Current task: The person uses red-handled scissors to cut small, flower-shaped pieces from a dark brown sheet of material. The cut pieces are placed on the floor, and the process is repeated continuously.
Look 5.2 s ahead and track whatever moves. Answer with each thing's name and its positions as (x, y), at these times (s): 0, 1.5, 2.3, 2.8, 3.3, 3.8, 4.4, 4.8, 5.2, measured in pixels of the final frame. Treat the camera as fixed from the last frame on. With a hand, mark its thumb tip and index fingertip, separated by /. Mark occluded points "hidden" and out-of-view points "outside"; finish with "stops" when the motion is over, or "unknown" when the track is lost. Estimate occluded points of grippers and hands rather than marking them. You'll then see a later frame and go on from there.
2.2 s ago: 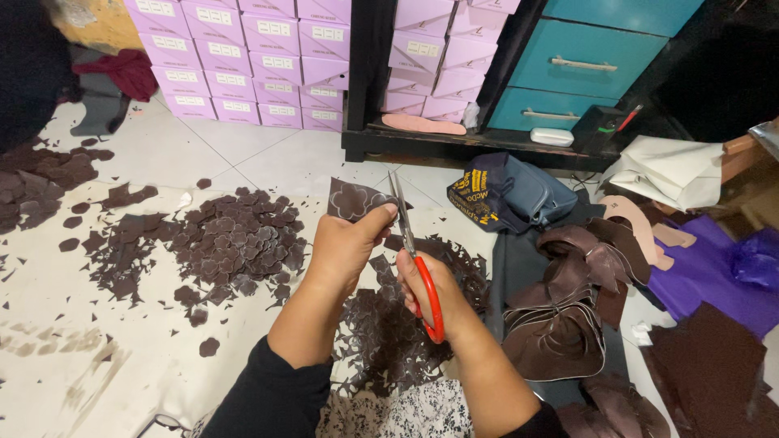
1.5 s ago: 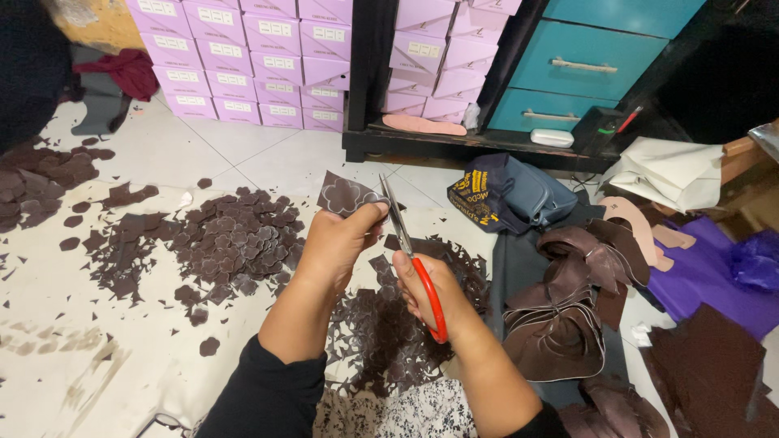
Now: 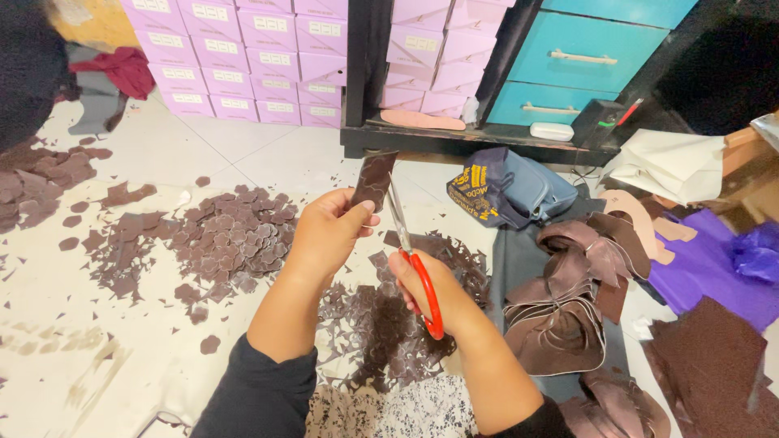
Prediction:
red-handled scissors: (409, 251) (407, 250) (408, 250) (411, 249) (415, 248) (421, 244) stops
brown strip with flower outlines: (374, 180) (389, 175) (385, 173) (395, 175) (392, 174) (387, 173) (385, 179) stops
left hand: (371, 206)/(375, 203) (383, 206)/(369, 186) (381, 205)/(369, 188) (386, 203)/(381, 200) (390, 203)/(385, 201) (397, 205)/(391, 209) (401, 205)/(389, 218) (398, 201)/(403, 206) (392, 203)/(396, 201)
right hand: (394, 256)/(402, 282) (393, 260)/(400, 281) (395, 253)/(403, 281) (397, 254)/(402, 277) (404, 252)/(405, 275) (410, 244)/(410, 271) (410, 243)/(407, 267) (406, 245)/(402, 269) (416, 246)/(410, 275)

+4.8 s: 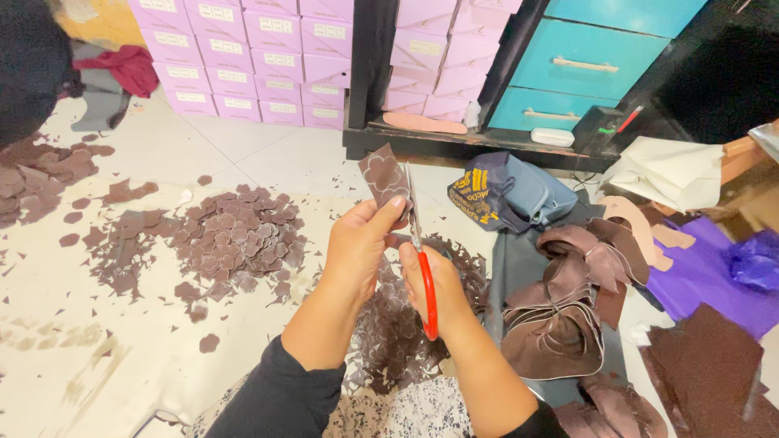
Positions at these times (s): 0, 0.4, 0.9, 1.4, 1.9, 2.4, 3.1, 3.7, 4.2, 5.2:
brown strip with flower outlines: (385, 178) (381, 179) (384, 184) (385, 186) (384, 184) (402, 176) (407, 181) (413, 182) (416, 195) (409, 199)
right hand: (405, 246)/(401, 269) (416, 247)/(409, 275) (405, 262)/(405, 287) (404, 257)/(406, 286) (404, 256)/(409, 287) (407, 250)/(410, 277) (411, 251)/(412, 281) (408, 252)/(409, 278) (407, 257)/(411, 283) (403, 260)/(408, 285)

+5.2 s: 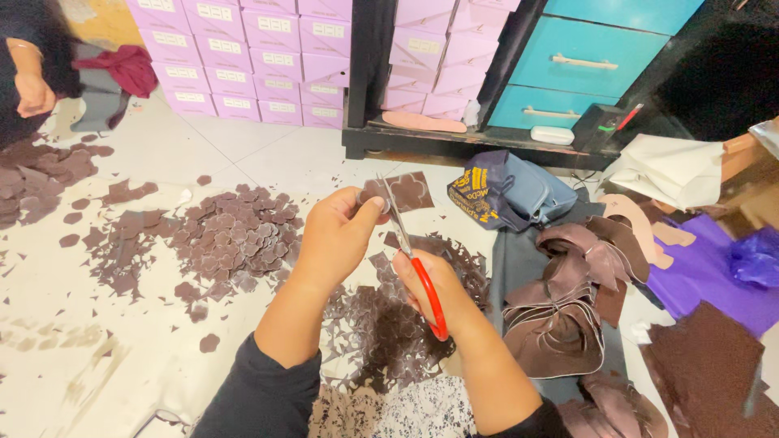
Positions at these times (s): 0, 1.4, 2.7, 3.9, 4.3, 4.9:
brown strip with flower outlines: (403, 193) (422, 188) (422, 191) (429, 192) (421, 205) (425, 209)
left hand: (380, 202)/(386, 207) (398, 206)/(398, 215) (396, 205)/(398, 213) (403, 207)/(405, 210) (390, 204)/(390, 218) (395, 206)/(395, 215)
right hand: (397, 255)/(402, 281) (412, 247)/(409, 276) (411, 256)/(412, 281) (413, 245)/(409, 276) (404, 251)/(400, 278) (412, 247)/(404, 278)

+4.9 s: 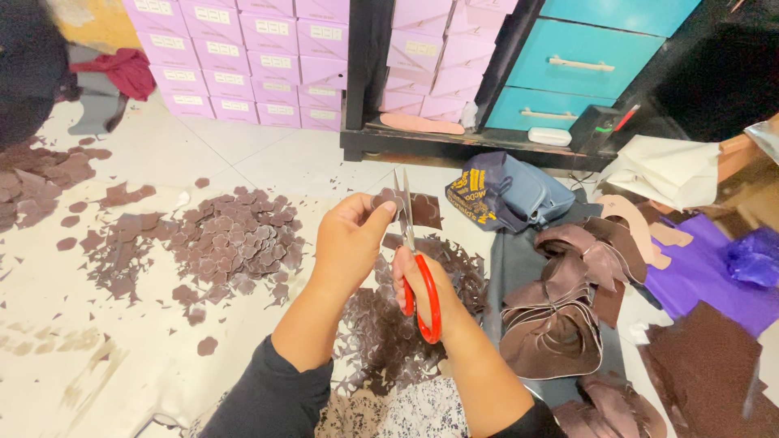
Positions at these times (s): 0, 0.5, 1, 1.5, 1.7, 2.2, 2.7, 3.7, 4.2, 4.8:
brown strip with flower outlines: (420, 209) (414, 212) (408, 213) (419, 207) (415, 211) (413, 218) (400, 220) (391, 229) stops
left hand: (389, 206)/(390, 215) (385, 205)/(385, 216) (379, 204)/(378, 215) (388, 198)/(397, 204) (387, 199)/(394, 203) (386, 200)/(390, 206) (377, 199)/(383, 202) (371, 205)/(374, 217) (377, 211)/(378, 220) (373, 206)/(377, 218)
right hand: (407, 247)/(399, 278) (404, 249)/(401, 283) (401, 249)/(404, 284) (407, 244)/(404, 278) (407, 247)/(404, 281) (406, 249)/(406, 281) (400, 253)/(403, 285) (397, 260)/(403, 289) stops

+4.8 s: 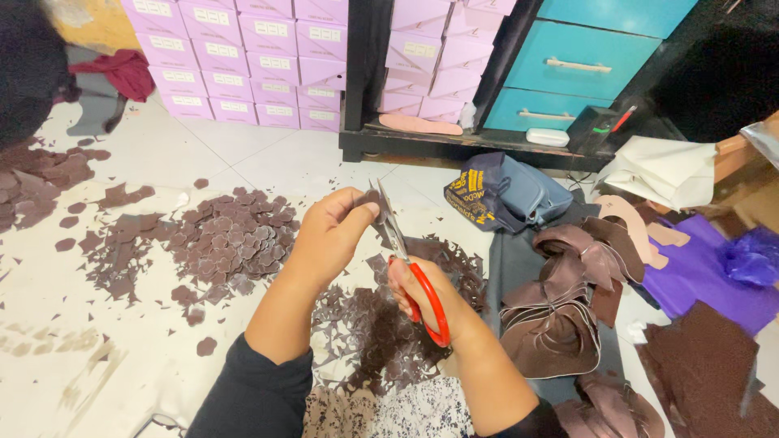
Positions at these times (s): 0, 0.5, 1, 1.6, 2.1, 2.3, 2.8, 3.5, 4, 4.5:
red-handled scissors: (405, 258) (408, 254) (413, 253) (409, 254) (438, 235) (436, 232) (437, 230) (429, 232) (435, 222) (439, 222)
brown strip with flower outlines: (389, 229) (406, 227) (423, 220) (412, 215) (398, 224) (406, 238) (411, 248) (402, 250) (407, 239) (398, 229)
small brown flower cutout: hidden hidden hidden hidden (367, 216) (376, 229) (325, 228) (251, 220) hidden hidden
left hand: (372, 207)/(375, 219) (384, 211)/(388, 220) (393, 215)/(399, 222) (381, 214)/(385, 220) (365, 210)/(373, 215) (374, 220)/(381, 227) (329, 228)/(328, 234) (265, 206)/(235, 207) (324, 197)/(320, 190) (399, 236)/(407, 233)
right hand: (399, 262)/(399, 289) (401, 259)/(399, 284) (409, 249)/(398, 278) (401, 254)/(403, 286) (409, 241)/(415, 252) (400, 246)/(419, 241) (411, 242)/(423, 242) (405, 251)/(413, 244) (407, 239)/(416, 228) (405, 235)/(413, 228)

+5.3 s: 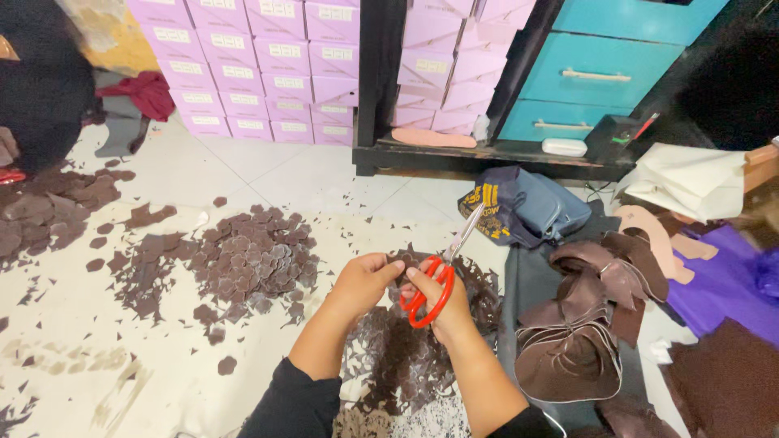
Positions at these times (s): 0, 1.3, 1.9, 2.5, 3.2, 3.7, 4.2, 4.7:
red-handled scissors: (446, 260) (448, 264) (413, 284) (403, 292) (409, 293) (408, 288) stops
brown strip with flower outlines: (407, 268) (401, 252) (373, 236) (375, 238) (380, 242) (378, 236) (379, 237) (371, 235)
left hand: (399, 265)/(397, 281) (392, 256)/(392, 275) (375, 243)/(380, 247) (380, 246)/(382, 243) (385, 250)/(386, 248) (384, 245)/(385, 243) (383, 244)/(386, 242) (377, 241)/(378, 241)
right hand: (413, 272)/(419, 270) (416, 271)/(418, 275) (385, 300)/(392, 296) (378, 305)/(382, 305) (392, 298)/(387, 304) (397, 289)/(393, 305) stops

